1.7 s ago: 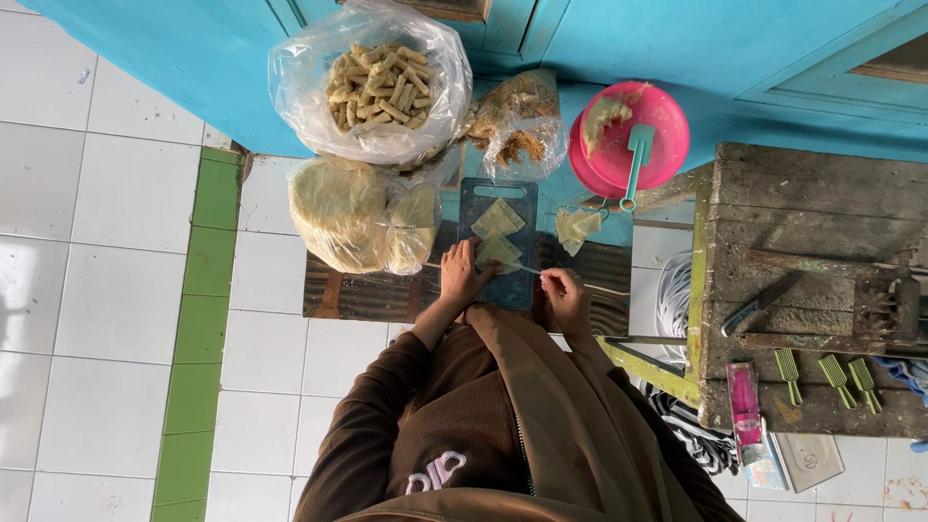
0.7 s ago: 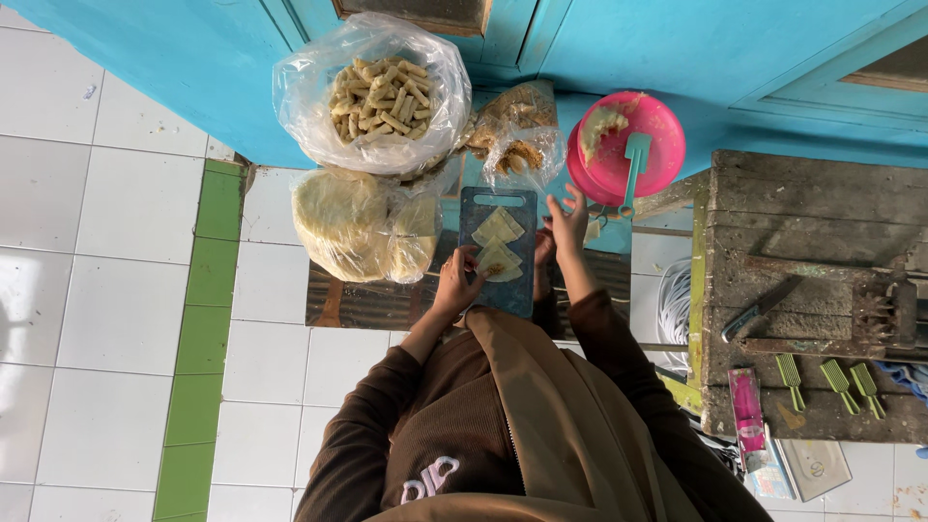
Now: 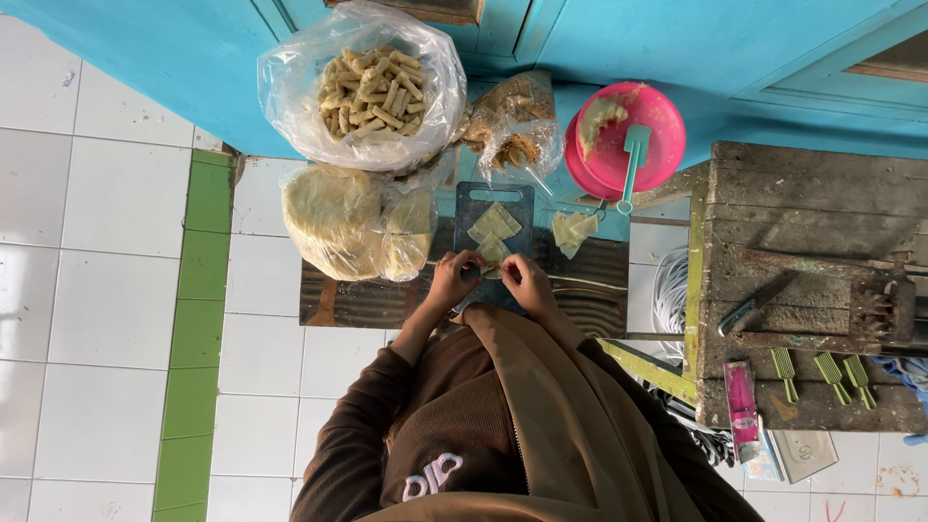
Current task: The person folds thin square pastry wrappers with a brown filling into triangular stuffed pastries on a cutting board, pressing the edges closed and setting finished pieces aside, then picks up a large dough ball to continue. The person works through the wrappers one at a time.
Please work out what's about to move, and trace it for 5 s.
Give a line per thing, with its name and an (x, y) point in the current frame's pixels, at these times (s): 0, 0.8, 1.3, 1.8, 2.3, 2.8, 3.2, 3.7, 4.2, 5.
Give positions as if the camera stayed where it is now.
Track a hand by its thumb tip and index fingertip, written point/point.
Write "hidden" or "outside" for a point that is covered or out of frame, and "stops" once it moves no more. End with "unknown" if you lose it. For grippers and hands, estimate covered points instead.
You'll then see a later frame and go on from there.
thin pastry wrapper: (492, 258) (491, 254) (493, 257) (494, 256) (492, 255) (493, 254) (492, 256) (492, 255) (492, 251) (512, 239)
left hand: (487, 276)/(487, 254) (487, 260)/(479, 246) (488, 267)/(486, 257) (496, 261)/(483, 255) (491, 256)/(483, 252) (491, 253)/(481, 251) (489, 252)/(482, 251) (487, 252)/(483, 250) (493, 248)/(476, 233) (486, 249)/(479, 244)
right hand: (497, 267)/(502, 259) (485, 257)/(493, 255) (498, 268)/(498, 259) (495, 255)/(499, 255) (494, 254)/(501, 252) (493, 264)/(493, 257) (495, 252)/(503, 245) (495, 253)/(496, 248) (509, 260)/(494, 243) (515, 233)/(516, 223)

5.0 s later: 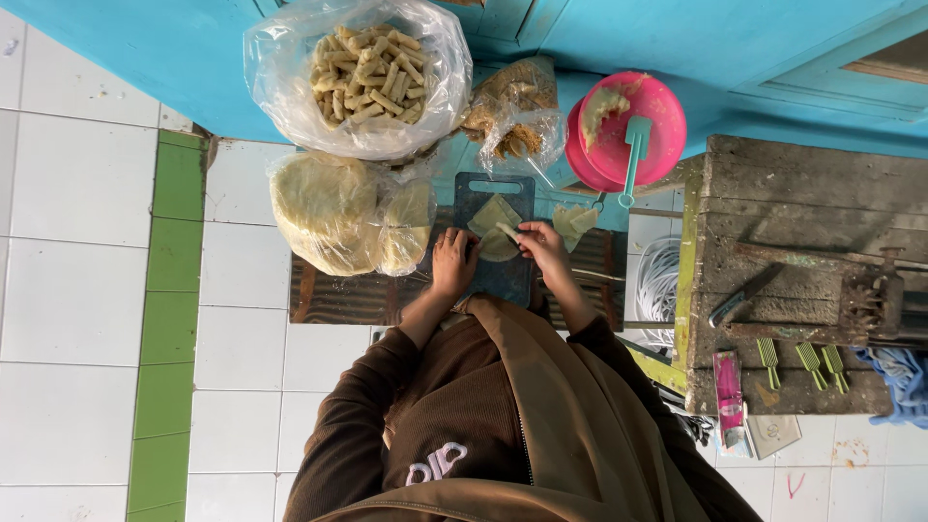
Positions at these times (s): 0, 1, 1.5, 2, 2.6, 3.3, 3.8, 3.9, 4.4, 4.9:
small clear plastic spoon: (538, 171) (538, 171) (534, 160) (534, 168) (533, 166) (520, 253) (518, 254) (521, 252) (534, 226) (536, 166)
right hand: (513, 225)/(513, 215) (514, 186)/(513, 182) (532, 163)/(546, 161) (539, 167)/(542, 164) (538, 162)/(536, 162) (534, 258)/(529, 253) (536, 265)/(535, 256) (541, 264)/(541, 256) (544, 231)/(539, 225) (521, 204)/(534, 199)

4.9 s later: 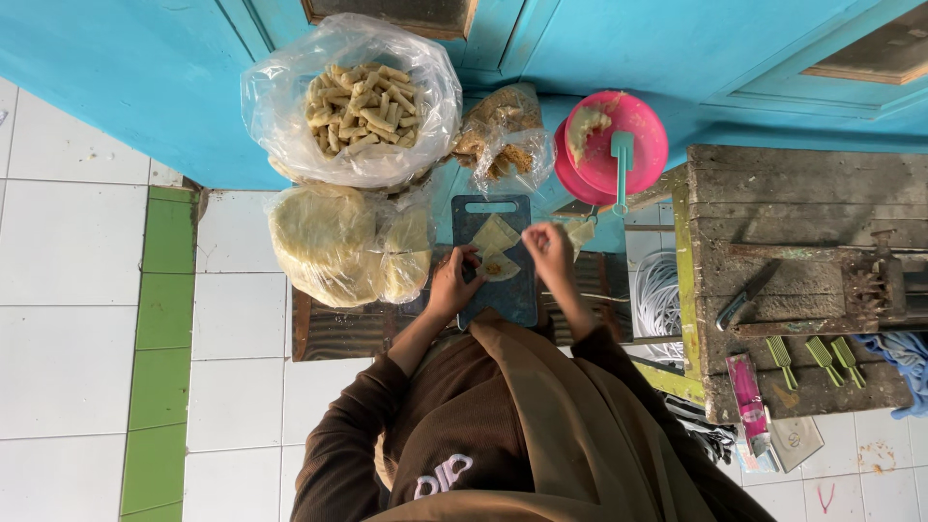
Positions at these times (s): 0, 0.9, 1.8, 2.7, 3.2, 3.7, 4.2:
left hand: (487, 277)/(476, 247) (484, 279)/(483, 270) (486, 267)/(485, 262) (484, 270)/(479, 267) (482, 264)/(474, 260) (485, 259)/(476, 254) (480, 259)/(468, 244)
right hand: (518, 225)/(530, 219) (503, 263)/(511, 256) (493, 260)/(497, 253) (491, 269)/(493, 263) (494, 262)/(499, 256) (496, 258)/(497, 252) (504, 257)/(496, 241)

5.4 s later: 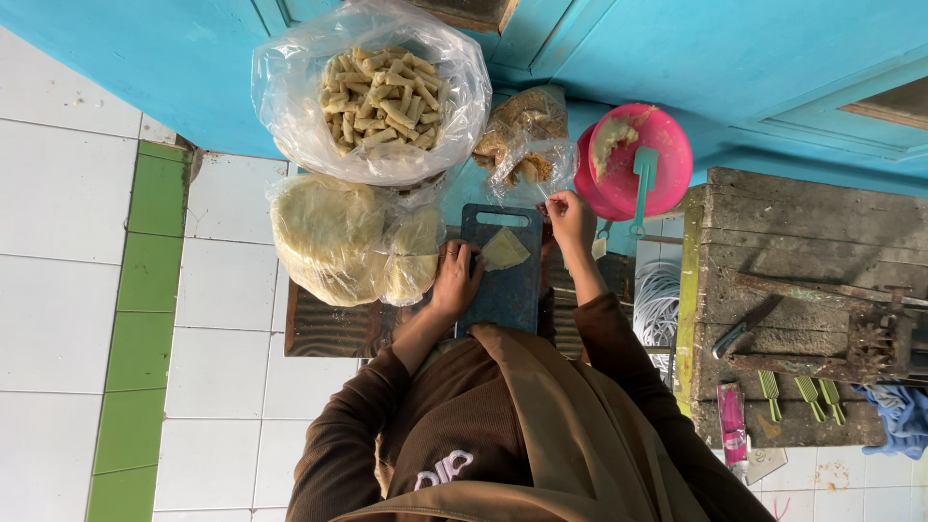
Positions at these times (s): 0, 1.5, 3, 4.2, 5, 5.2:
small clear plastic spoon: (541, 190) (537, 195) (523, 264) (544, 195) stops
right hand: (544, 192)/(549, 188) (542, 195)/(542, 194) (536, 272)/(537, 267) (512, 256)/(523, 253) (496, 258)/(503, 238) (495, 257)/(505, 235)

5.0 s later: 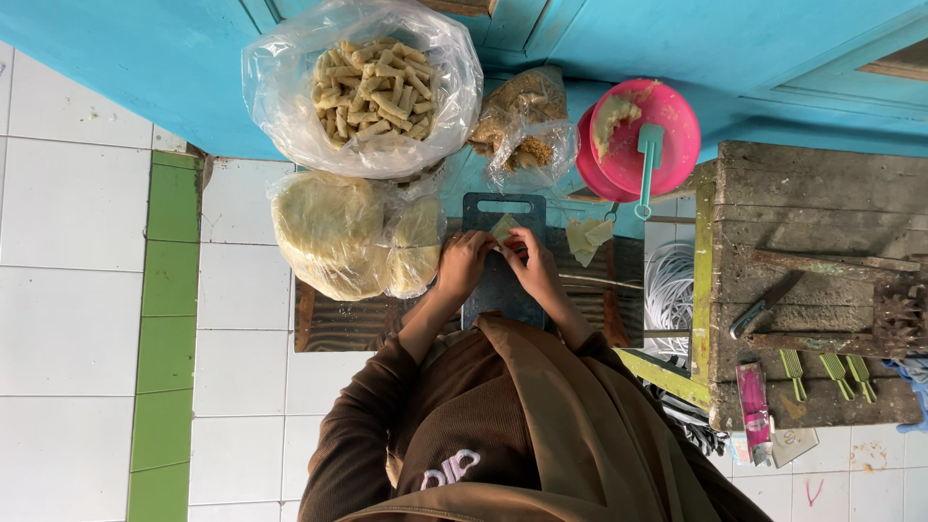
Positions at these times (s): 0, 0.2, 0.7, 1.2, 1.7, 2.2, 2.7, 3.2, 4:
left hand: (491, 242)/(491, 241) (491, 237)/(490, 236) (491, 238)/(480, 220) (495, 235)/(486, 215) (490, 239)/(492, 237) (491, 241)/(491, 239) (490, 242)/(494, 239) (499, 231)/(491, 225) (498, 239)/(488, 229)
right hand: (501, 246)/(507, 226) (501, 245)/(510, 222) (498, 238)/(509, 216) (499, 241)/(509, 224) (499, 238)/(507, 232) (502, 241)/(506, 236) (507, 240)/(505, 236) (507, 234)/(512, 228) (520, 236)/(512, 219)

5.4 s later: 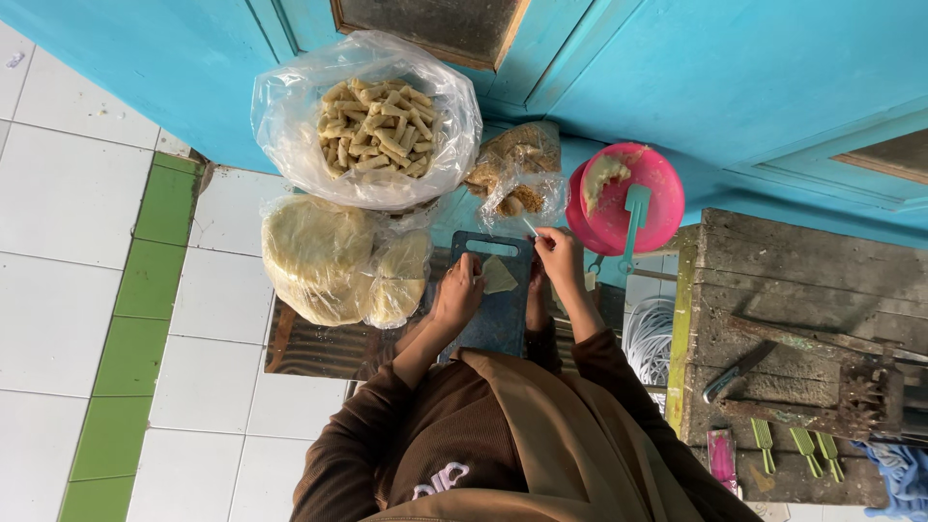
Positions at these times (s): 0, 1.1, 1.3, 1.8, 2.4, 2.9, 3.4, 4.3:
small clear plastic spoon: (529, 226) (517, 285) (516, 287) (519, 289) (531, 233) stops
left hand: (485, 277)/(476, 262) (498, 282)/(484, 252) (497, 282)/(484, 252) (498, 285)/(487, 257) (491, 289)/(488, 263) (487, 284)/(488, 278) (487, 263)/(483, 261) (488, 267)/(481, 265)
right hand: (533, 231)/(532, 220) (531, 288)/(527, 280) (534, 292)/(531, 281) (534, 293)/(532, 284) (511, 263)/(526, 259) (496, 284)/(504, 267) (496, 269)/(504, 263) (498, 269)/(500, 264)

